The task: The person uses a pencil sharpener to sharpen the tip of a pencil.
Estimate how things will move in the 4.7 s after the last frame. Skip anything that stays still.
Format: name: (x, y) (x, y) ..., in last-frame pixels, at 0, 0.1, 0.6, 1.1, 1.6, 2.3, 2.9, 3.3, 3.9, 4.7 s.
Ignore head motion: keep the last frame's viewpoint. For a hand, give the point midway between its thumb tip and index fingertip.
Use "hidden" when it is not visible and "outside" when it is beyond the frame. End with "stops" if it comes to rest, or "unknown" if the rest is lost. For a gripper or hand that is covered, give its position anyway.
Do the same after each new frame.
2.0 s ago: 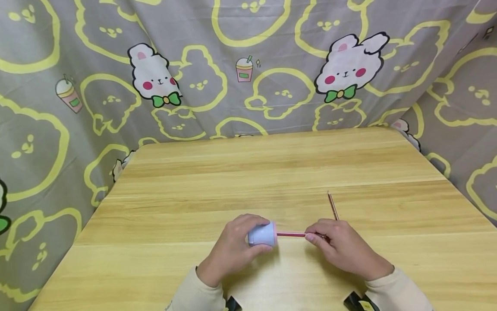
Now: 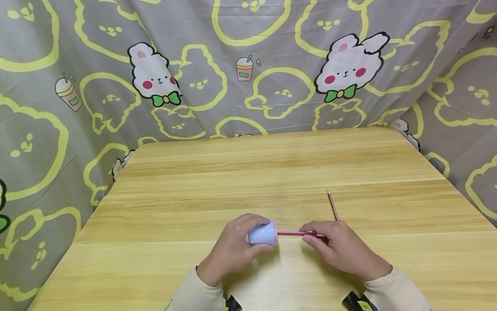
blue and pink pencil sharpener: (262, 233) (262, 233) (262, 233) (260, 232) (255, 225) (244, 217) stops
red striped pencil: (300, 234) (300, 234) (300, 232) (305, 227) (314, 220) (333, 203) (351, 192) (349, 197) (344, 203) (345, 213)
left hand: (272, 239) (272, 239) (271, 239) (269, 236) (262, 225) (251, 216) (246, 216) (246, 218) stops
right hand: (304, 240) (303, 240) (305, 237) (314, 231) (325, 223) (339, 210) (353, 202) (351, 205) (346, 211) (348, 221)

